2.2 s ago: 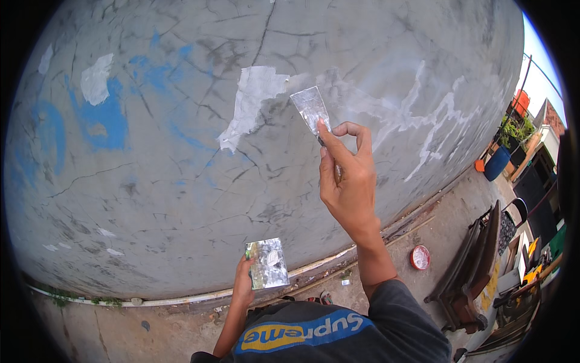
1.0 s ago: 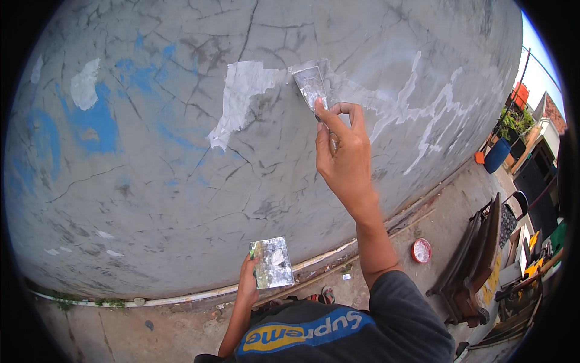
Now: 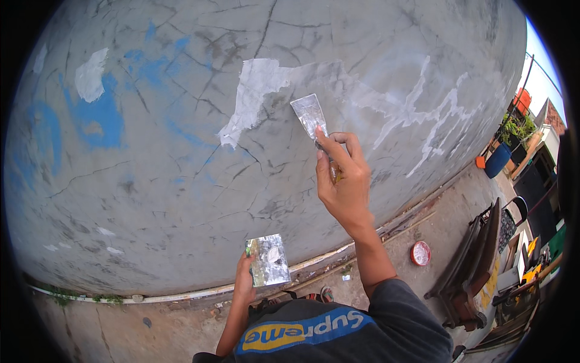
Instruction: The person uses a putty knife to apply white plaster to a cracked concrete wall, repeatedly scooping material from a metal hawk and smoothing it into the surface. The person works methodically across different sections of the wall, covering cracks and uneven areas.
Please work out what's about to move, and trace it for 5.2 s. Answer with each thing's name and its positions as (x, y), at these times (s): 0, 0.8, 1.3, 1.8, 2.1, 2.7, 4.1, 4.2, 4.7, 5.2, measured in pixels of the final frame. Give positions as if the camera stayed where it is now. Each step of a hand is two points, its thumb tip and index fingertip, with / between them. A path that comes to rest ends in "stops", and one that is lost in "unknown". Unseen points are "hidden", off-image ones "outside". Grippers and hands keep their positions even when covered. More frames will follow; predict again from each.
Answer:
metal putty knife with wooden handle: (316, 128) (309, 134) (310, 63) (345, 73) (318, 63) (338, 70) (353, 50) (337, 46) (318, 34) (328, 17)
right hand: (322, 152)/(317, 124) (314, 157)/(310, 129) (325, 81)/(310, 62) (359, 95)/(343, 74) (343, 86)/(322, 65) (351, 89)/(335, 69) (365, 68)/(353, 48) (355, 67)/(341, 47) (340, 59)/(325, 40) (345, 38)/(329, 19)

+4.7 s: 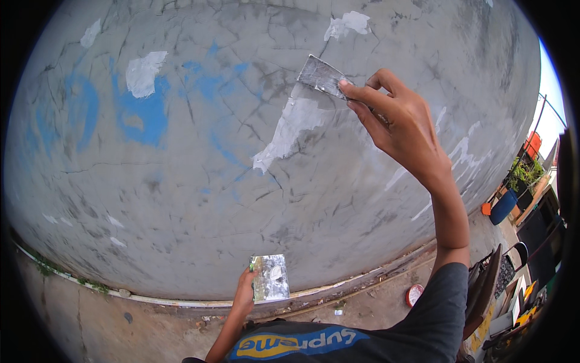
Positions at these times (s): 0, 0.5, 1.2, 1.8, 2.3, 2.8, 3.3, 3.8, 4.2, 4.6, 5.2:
metal putty knife with wooden handle: (343, 84) (352, 69) (348, 70) (367, 82) (362, 73) (371, 70) (378, 60) (361, 48) (368, 71) (330, 43) (316, 92)
right hand: (357, 107)/(347, 90) (364, 89)/(353, 72) (363, 88)/(356, 75) (377, 95)/(367, 79) (373, 87)/(362, 74) (380, 85)/(369, 69) (385, 76)/(374, 60) (371, 71)/(359, 55) (380, 89)/(373, 68) (345, 64)/(335, 42) (332, 117)/(322, 89)

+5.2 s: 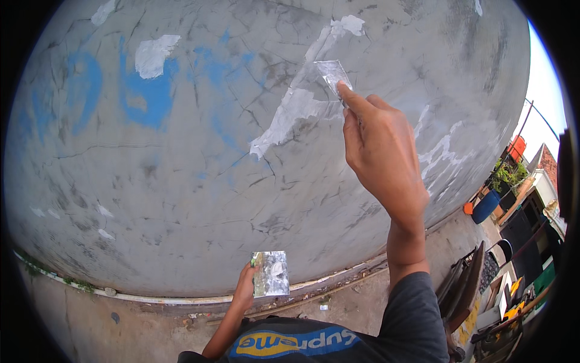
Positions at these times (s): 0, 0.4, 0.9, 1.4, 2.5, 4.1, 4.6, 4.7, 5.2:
metal putty knife with wooden handle: (340, 86) (337, 50) (340, 46) (342, 53) (281, 183) (317, 169) (315, 170) (305, 159) (303, 154)
right hand: (354, 112)/(345, 84) (343, 72)/(339, 54) (351, 62)/(348, 51) (347, 71)/(342, 57) (294, 198)/(283, 173) (321, 188)/(312, 168) (320, 189)/(312, 168) (311, 182)/(301, 158) (311, 175)/(301, 153)

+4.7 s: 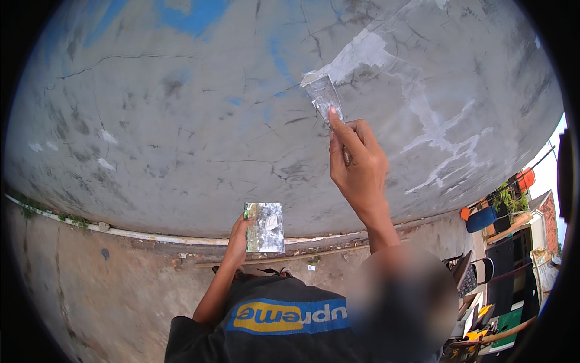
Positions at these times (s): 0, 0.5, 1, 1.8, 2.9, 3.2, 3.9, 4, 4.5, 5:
metal putty knife with wooden handle: (333, 112) (331, 106) (317, 103) (341, 118) (321, 96) (378, 70) (370, 98) (365, 96) (360, 67) (351, 66)
right hand: (333, 139)/(329, 110) (334, 131)/(330, 104) (316, 129)/(316, 100) (352, 132)/(341, 102) (364, 97)/(325, 84) (400, 84)/(368, 63) (385, 114)/(365, 92) (389, 106)/(364, 93) (397, 56)/(359, 53) (391, 59)/(355, 53)

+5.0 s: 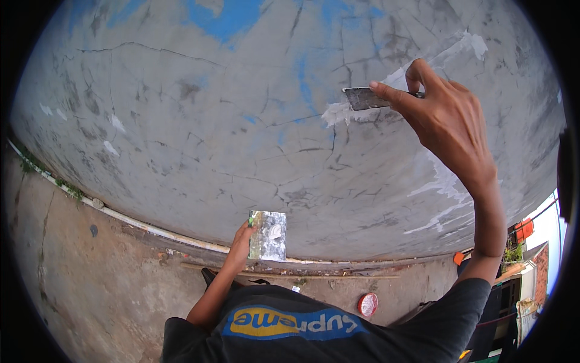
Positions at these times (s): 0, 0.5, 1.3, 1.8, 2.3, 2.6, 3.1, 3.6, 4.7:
metal putty knife with wooden handle: (378, 97) (380, 96) (382, 106) (360, 106) (378, 117) (374, 118) (370, 119) (376, 128) (328, 219)
right hand: (412, 97)/(383, 86) (407, 96)/(380, 88) (405, 117)/(383, 99) (386, 112)/(365, 98) (397, 124)/(381, 113) (392, 126)/(375, 113) (387, 130)/(372, 113) (372, 161)/(380, 122) (324, 225)/(326, 200)

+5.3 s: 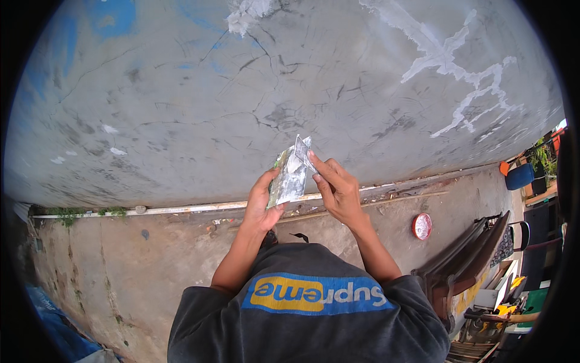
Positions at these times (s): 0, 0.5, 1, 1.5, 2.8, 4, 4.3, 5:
metal putty knife with wooden handle: (307, 158) (357, 204) (359, 239) (391, 206) (393, 230) (393, 245) (425, 223) (391, 231)
plaster-smeared rectangular metal hawk: (289, 175) (326, 200) (339, 215) (365, 209) (376, 223) (352, 216) (348, 219) (347, 228)
left hand: (275, 168)/(286, 166) (313, 193)/(322, 191) (328, 211)/(336, 211) (354, 204)/(360, 201) (371, 214)/(376, 211) (348, 207)/(350, 210) (341, 208)/(344, 203) (345, 217)/(339, 205)
right hand: (315, 176)/(309, 152) (360, 220)/(362, 200) (367, 247)/(366, 233) (392, 218)/(392, 198) (397, 231)/(391, 235) (395, 248)/(394, 235) (429, 220)/(425, 209) (391, 237)/(390, 221)

